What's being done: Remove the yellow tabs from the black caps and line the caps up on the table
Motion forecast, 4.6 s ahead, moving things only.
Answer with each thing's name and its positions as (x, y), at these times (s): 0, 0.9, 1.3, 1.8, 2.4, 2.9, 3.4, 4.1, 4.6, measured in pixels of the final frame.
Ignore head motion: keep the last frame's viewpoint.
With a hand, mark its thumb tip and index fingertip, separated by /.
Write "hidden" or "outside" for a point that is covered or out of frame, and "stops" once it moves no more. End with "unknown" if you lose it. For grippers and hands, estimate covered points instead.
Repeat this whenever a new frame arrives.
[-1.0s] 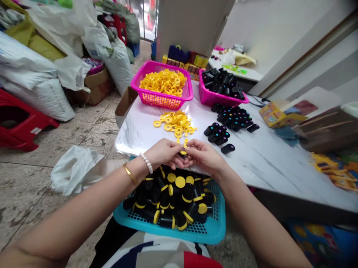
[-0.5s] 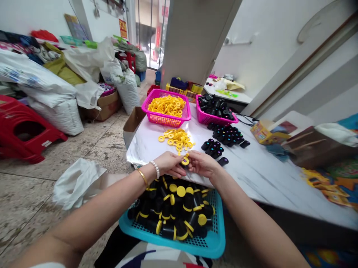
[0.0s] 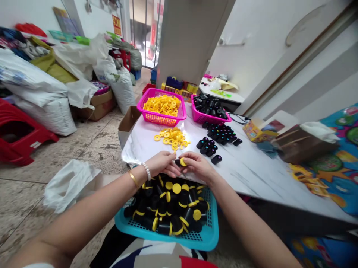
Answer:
black cap with yellow top: (180, 162) (211, 194) (202, 199) hidden hidden hidden hidden hidden hidden
yellow ring tab: (157, 138) (157, 138) (157, 138) (157, 138) (155, 144) (211, 174) (212, 175) (199, 167) (199, 167)
black cylindrical cap: (200, 144) (200, 144) (200, 144) (200, 144) (200, 144) (200, 144) (201, 143) (194, 168) (194, 167)
left hand: (180, 155)/(179, 161) (192, 184)/(192, 172) (204, 201)/(201, 198) (192, 196)/(186, 196) (162, 145)/(158, 144) (209, 162)/(205, 165) (203, 147)/(202, 143) (197, 173)/(199, 169) (198, 173)/(198, 168)
right hand: (183, 159)/(181, 157) (218, 196)/(215, 195) (214, 196)/(201, 190) (199, 199)/(193, 204) (194, 189)/(192, 188) (219, 174)/(216, 175) (218, 173)/(216, 174) (199, 163)/(201, 164) (198, 163)/(201, 164)

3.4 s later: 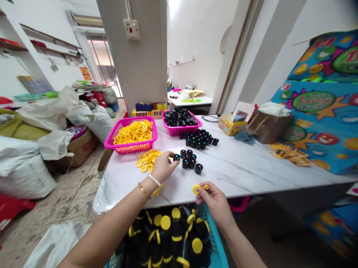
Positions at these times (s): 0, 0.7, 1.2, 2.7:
yellow ring tab: (197, 189) (182, 185) (183, 185) (181, 188)
black cylindrical cap: (176, 159) (177, 189) stops
left hand: (179, 163)/(177, 158) (180, 194)/(181, 188) (181, 194)/(180, 188) (176, 180)/(178, 187)
right hand: (198, 187)/(199, 188) (176, 183)/(180, 182) (176, 184)/(180, 183) (173, 187)/(172, 184)

